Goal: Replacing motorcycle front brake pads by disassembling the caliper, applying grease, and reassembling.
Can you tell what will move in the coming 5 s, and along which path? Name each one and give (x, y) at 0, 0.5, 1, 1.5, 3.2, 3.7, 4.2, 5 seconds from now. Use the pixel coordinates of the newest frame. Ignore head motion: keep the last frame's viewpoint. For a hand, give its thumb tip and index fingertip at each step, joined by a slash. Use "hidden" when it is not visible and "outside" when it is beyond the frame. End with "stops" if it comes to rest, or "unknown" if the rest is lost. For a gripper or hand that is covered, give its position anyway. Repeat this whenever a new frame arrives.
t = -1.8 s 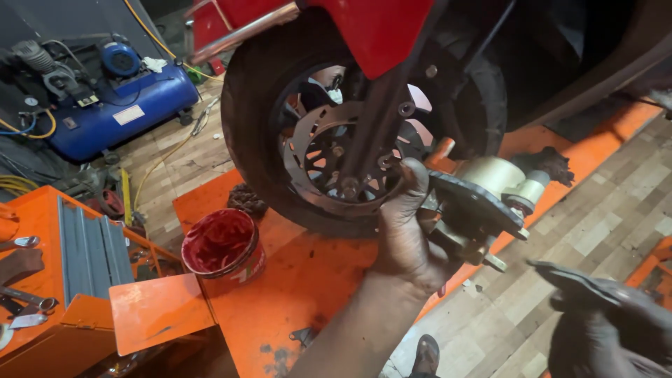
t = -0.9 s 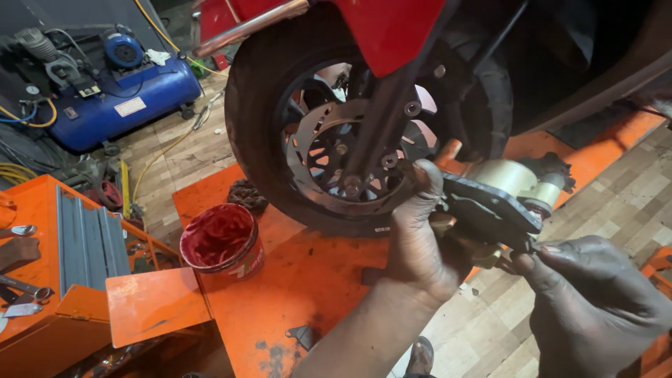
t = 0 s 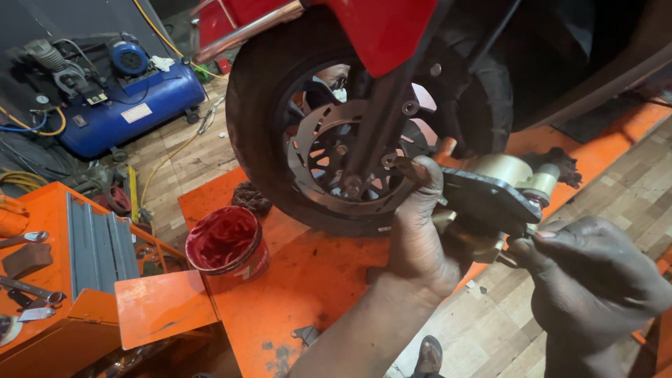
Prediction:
gold brake caliper with black bracket: (491, 200) (481, 200) (474, 198) (469, 207) (522, 227) (512, 235) (508, 227) (491, 220)
dark brake pad: (488, 216) (474, 216) (466, 212) (462, 222) hidden hidden hidden hidden
left hand: (419, 164)/(476, 175) (407, 172)/(477, 177) (394, 158)/(461, 152) (380, 171)/(459, 171) (460, 291)/(467, 256) (464, 250)/(455, 182) (468, 253)/(486, 213) (470, 213)/(491, 206)
right hand: (522, 236)/(547, 236) (508, 241)/(517, 237) (502, 239)/(525, 231) (524, 241)/(518, 229) (538, 256)/(542, 245) unknown

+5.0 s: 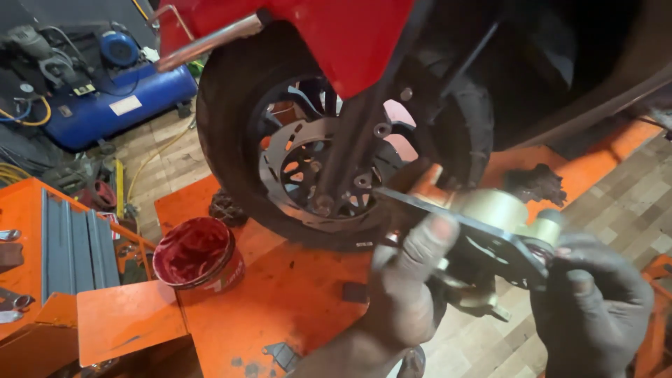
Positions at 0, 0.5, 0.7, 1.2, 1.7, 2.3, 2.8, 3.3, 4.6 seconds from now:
gold brake caliper with black bracket: (481, 236) (491, 221) (491, 222) (440, 220) (420, 220) (340, 213) (311, 205) (317, 209) (329, 208)
dark brake pad: (281, 355) (281, 355) (281, 355) (281, 355) (281, 355) hidden hidden hidden (386, 210)
left hand: (455, 232)/(480, 223) (453, 210)/(494, 210) (452, 215)/(496, 218) (330, 207)/(386, 182) (333, 213)/(351, 209) (275, 175)/(316, 164) (260, 158)/(306, 153) (266, 167)/(311, 163) (274, 181)/(339, 162)
right hand: (581, 282)/(563, 264) (536, 260)/(537, 251) (549, 265)/(541, 245) (469, 198)/(465, 191) (273, 333)/(266, 315) (138, 362)/(143, 336) unknown

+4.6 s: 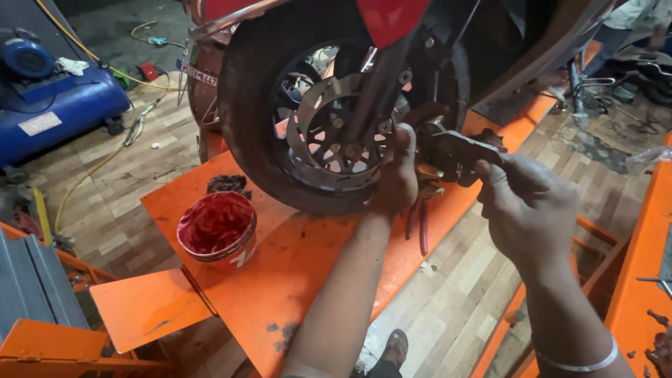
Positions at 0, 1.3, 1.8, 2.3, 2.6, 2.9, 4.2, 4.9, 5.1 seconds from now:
gold brake caliper with black bracket: (446, 147) (458, 139) (445, 147) (447, 166) (437, 174) (447, 176) (437, 170) (449, 168) (447, 168)
dark brake pad: (462, 154) (423, 170) hidden hidden hidden hidden hidden hidden hidden
left hand: (399, 128)/(438, 111) (438, 153)/(456, 130) (464, 184)/(445, 143) (467, 209)/(449, 171) (456, 210)/(444, 190) (468, 211)/(450, 187) (463, 202)/(445, 177) (479, 198)/(453, 174) (476, 198)/(453, 175)
right hand: (485, 166)/(483, 160) (469, 193)/(474, 185) (423, 217)/(417, 212) (437, 222)/(434, 219) (429, 217)/(431, 219) (443, 224)/(442, 220) (504, 168)/(510, 163) (497, 182)/(500, 178) (502, 185)/(497, 177)

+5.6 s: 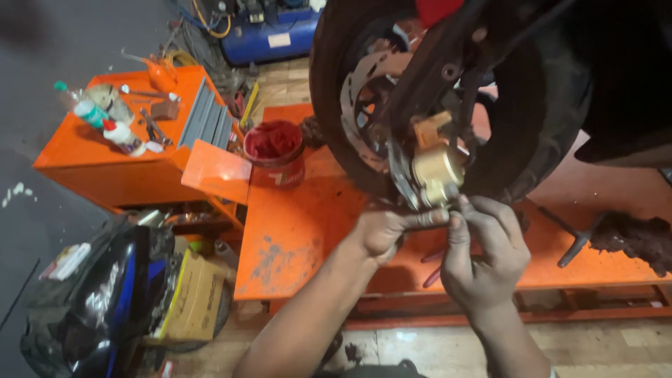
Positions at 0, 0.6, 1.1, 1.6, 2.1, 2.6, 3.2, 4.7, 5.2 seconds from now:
gold brake caliper with black bracket: (430, 168) (458, 169) (464, 173) (448, 179) (431, 184) (428, 173) (421, 176) (432, 180) (437, 159)
red-handled pliers: (435, 265) (435, 265) (435, 265) (435, 265) (498, 228) (542, 274) (513, 276) (599, 272) (525, 270)
small metal pad pin: (463, 205) (486, 210) (493, 205) (482, 214) hidden hidden hidden hidden hidden
left hand: (438, 211)/(446, 183) (465, 214)/(475, 191) (457, 234)/(464, 221) (449, 237)/(456, 236) (448, 245)/(433, 279) (427, 221)/(430, 240) (425, 217)/(425, 237) (435, 229)/(417, 250) (377, 149)/(457, 166)
right hand: (458, 211)/(464, 210) (496, 212)/(500, 208) (503, 211)/(509, 201) (492, 227)/(489, 205) (444, 240)/(489, 216) (541, 276)/(519, 243) (503, 287)/(492, 265) (549, 321)/(552, 282) (499, 284)/(515, 263)

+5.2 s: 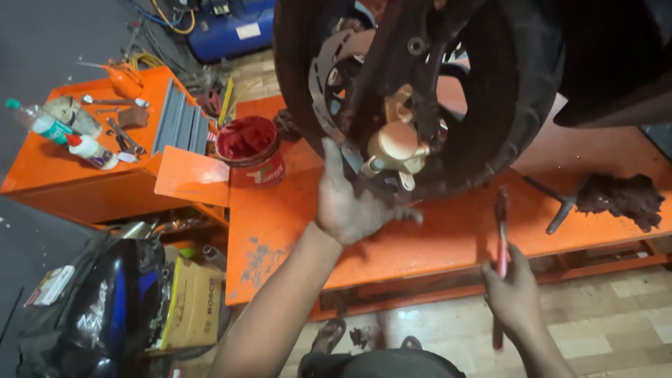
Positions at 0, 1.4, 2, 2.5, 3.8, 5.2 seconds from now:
gold brake caliper with black bracket: (395, 147) (395, 154) (384, 144) (393, 140) (405, 177) (405, 175)
red-handled pliers: (502, 252) (372, 221) stops
small metal pad pin: hidden hidden hidden (391, 232) (393, 231) (401, 245)
left hand: (331, 143)/(418, 152) (349, 145)/(399, 145) (342, 136)/(399, 136) (336, 126)/(411, 136) (375, 185)/(396, 185) (367, 180)/(410, 173)
right hand: (485, 267)/(501, 244) (366, 220)/(376, 207) (375, 231)/(379, 227) (397, 239)/(403, 237) (393, 248)/(393, 243) (403, 264)/(411, 246)

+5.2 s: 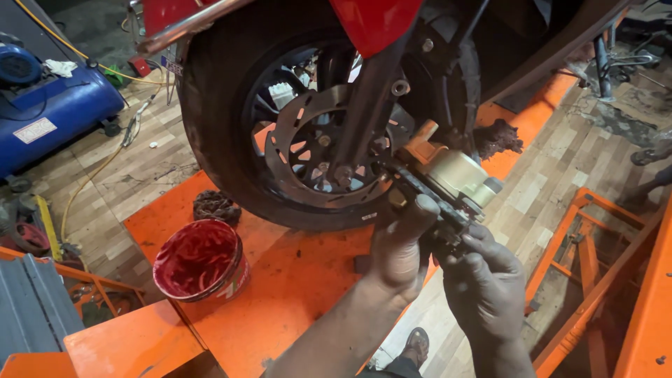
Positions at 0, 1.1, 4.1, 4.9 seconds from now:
gold brake caliper with black bracket: (443, 184) (302, 179) (387, 170) (411, 137)
left hand: (433, 207)/(442, 180) (305, 202)/(374, 197) (303, 365)/(309, 323) (365, 160)/(394, 146)
right hand: (473, 261)/(470, 241) (529, 377)/(513, 373) outside (430, 331)/(427, 322)

